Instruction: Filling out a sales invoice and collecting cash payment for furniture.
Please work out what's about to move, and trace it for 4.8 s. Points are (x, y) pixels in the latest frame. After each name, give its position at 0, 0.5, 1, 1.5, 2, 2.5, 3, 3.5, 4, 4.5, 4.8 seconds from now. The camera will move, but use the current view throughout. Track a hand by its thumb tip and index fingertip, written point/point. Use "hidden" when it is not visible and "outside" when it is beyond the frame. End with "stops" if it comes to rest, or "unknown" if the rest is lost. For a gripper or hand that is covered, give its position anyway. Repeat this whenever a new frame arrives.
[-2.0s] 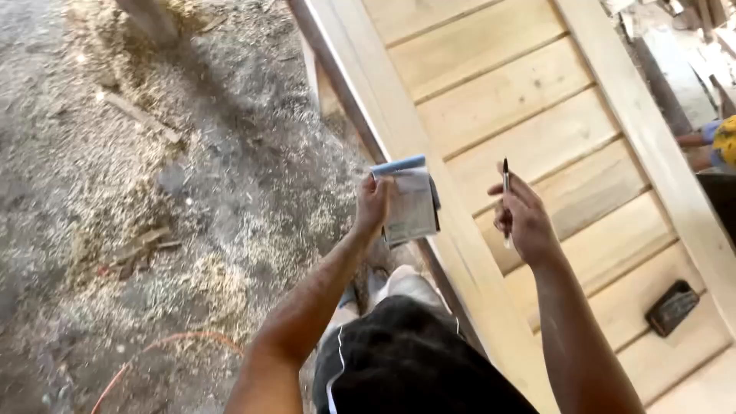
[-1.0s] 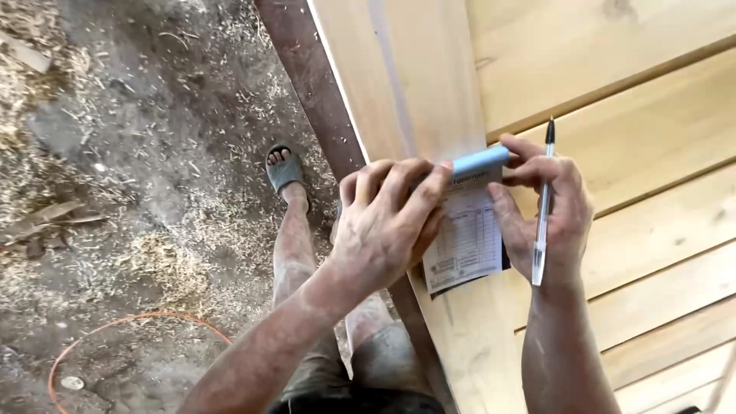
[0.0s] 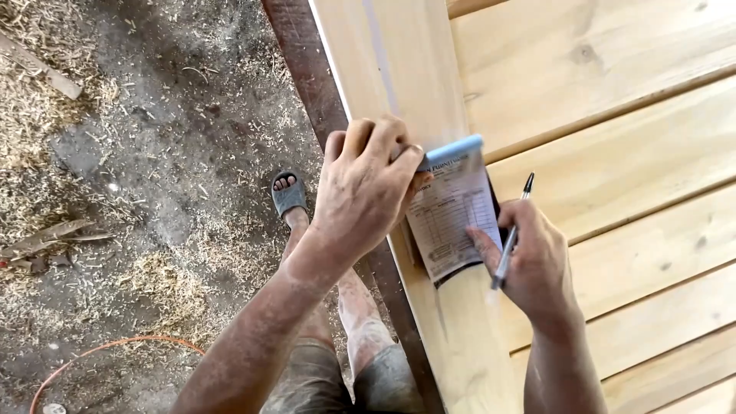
invoice pad with blue cover: (450, 209) (449, 205) (442, 201) stops
clear black ballpoint pen: (512, 236) (548, 222) (514, 211) (503, 226) (526, 200) (520, 216) (502, 224) (506, 222) (506, 223) (507, 220) (519, 222)
left hand: (430, 178)/(415, 159) (424, 215)/(423, 180) (428, 215)/(423, 177) (432, 212)/(423, 179) (432, 223)/(423, 179) (433, 225)/(426, 178) (433, 218)/(430, 172) stops
right hand: (470, 233)/(504, 223) (554, 209)/(492, 186) (451, 195)/(459, 186) (442, 192)/(457, 192) (489, 185)/(503, 174) (457, 193)/(471, 186) (445, 188)/(460, 192) (451, 186)/(465, 190) (449, 186)/(464, 191) (452, 185)/(468, 190) (464, 188)/(482, 192)

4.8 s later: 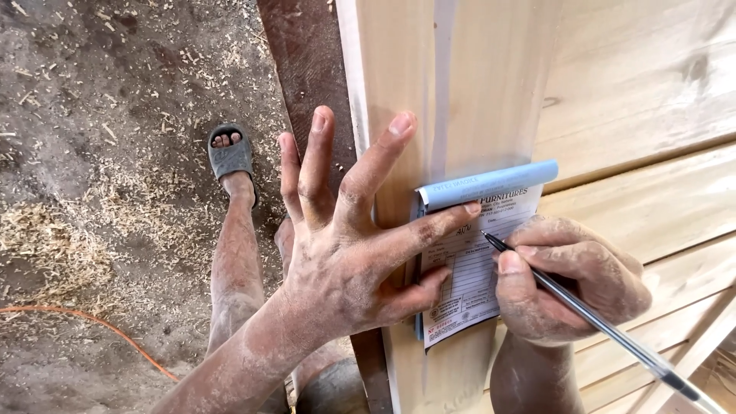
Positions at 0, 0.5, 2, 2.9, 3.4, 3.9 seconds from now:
invoice pad with blue cover: (474, 251) (473, 250) (444, 269) stops
clear black ballpoint pen: (598, 323) (589, 321) (582, 334) (591, 327) (585, 327) (582, 331)
left hand: (453, 273)/(467, 217) (457, 268)/(466, 215) (432, 277)/(466, 235) stops
right hand: (510, 244)/(537, 256) (500, 238)/(527, 249) (495, 247)/(515, 255) (502, 252)/(519, 259) (497, 244)/(516, 246) (498, 248)/(515, 253)

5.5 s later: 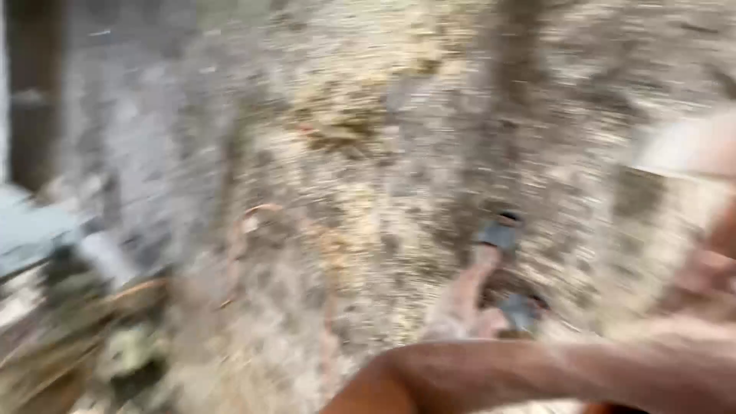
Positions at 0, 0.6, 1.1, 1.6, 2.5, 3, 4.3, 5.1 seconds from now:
right hand: (537, 257)/(548, 262) outside outside outside outside outside outside outside

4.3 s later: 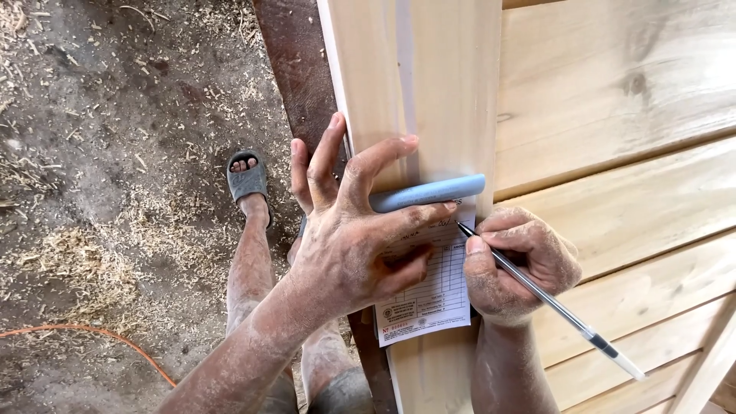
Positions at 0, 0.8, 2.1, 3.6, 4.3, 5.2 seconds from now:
invoice pad with blue cover: (430, 258) (430, 259) (428, 258) (431, 259) (429, 263) (429, 237)
clear black ballpoint pen: (550, 300) (545, 302) (547, 302) (560, 303) (550, 345) (523, 322)
left hand: (427, 266)/(446, 223) (425, 265)/(449, 223) (429, 266)/(446, 222) (432, 264)/(446, 222) (385, 278)/(398, 227) (401, 256)/(410, 211)
right hand: (478, 233)/(495, 238) (475, 233)/(490, 238) (479, 232)/(495, 240) (498, 233)/(508, 244) (511, 272)/(524, 265) (443, 268)/(448, 259)

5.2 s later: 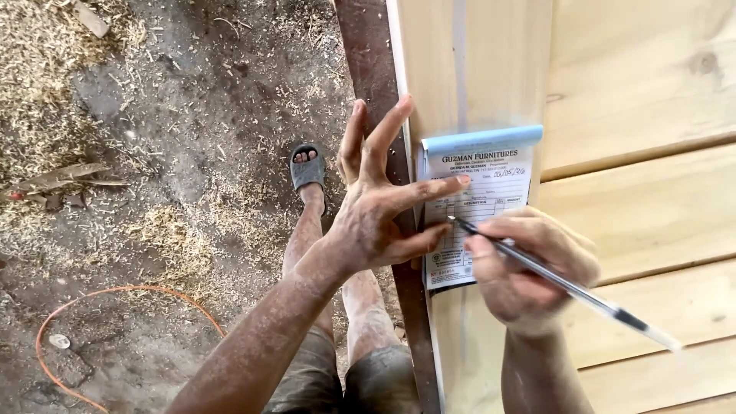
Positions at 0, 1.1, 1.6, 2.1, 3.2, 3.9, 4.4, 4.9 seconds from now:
invoice pad with blue cover: (477, 207) (469, 211) (479, 219) (495, 196) (494, 191) stops
clear black ballpoint pen: (563, 283) (544, 290) (624, 336) (599, 299) (627, 296) (630, 313) (571, 273) (564, 285)
left hand: (450, 226)/(461, 181) (439, 243)/(460, 168) (447, 239)/(464, 164) (452, 207)/(477, 155) (458, 210)/(477, 149) (464, 223)/(478, 149) (463, 208)/(478, 148) (463, 200)/(478, 148)
right hand: (489, 232)/(494, 224) (485, 239)/(498, 239) (581, 270)/(592, 262) (539, 232)/(555, 235) (550, 224)/(568, 236) (563, 236)/(577, 248) (508, 215)/(525, 212) (505, 224)/(521, 223)

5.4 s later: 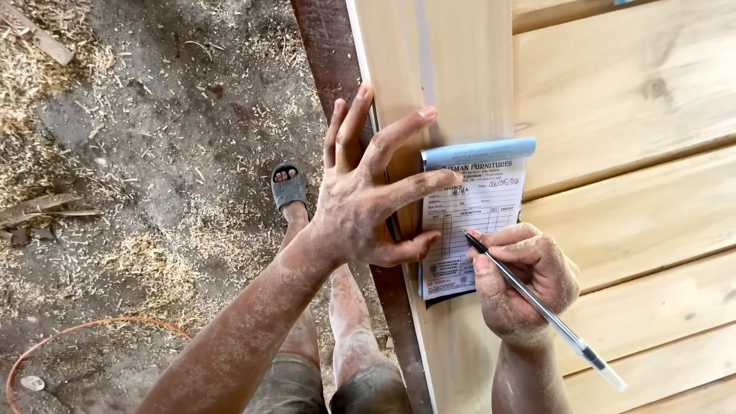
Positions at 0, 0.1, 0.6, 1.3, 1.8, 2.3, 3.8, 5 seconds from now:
clear black ballpoint pen: (544, 310) (543, 313) (536, 302) (526, 300) (566, 289) (635, 290) (594, 295) (543, 298)
left hand: (440, 233)/(454, 182) (441, 233)/(455, 181) (435, 232)/(455, 182) (434, 231)/(455, 181) (435, 235)/(461, 187) (448, 247)/(456, 187) (453, 246)/(458, 185) (450, 236)/(461, 185)
right hand: (481, 249)/(497, 252) (480, 248)/(496, 252) (471, 236)/(487, 248) (465, 233)/(479, 244) (501, 233)/(514, 233) (588, 244)/(591, 238) (522, 237)/(537, 240) (478, 234)/(494, 244)

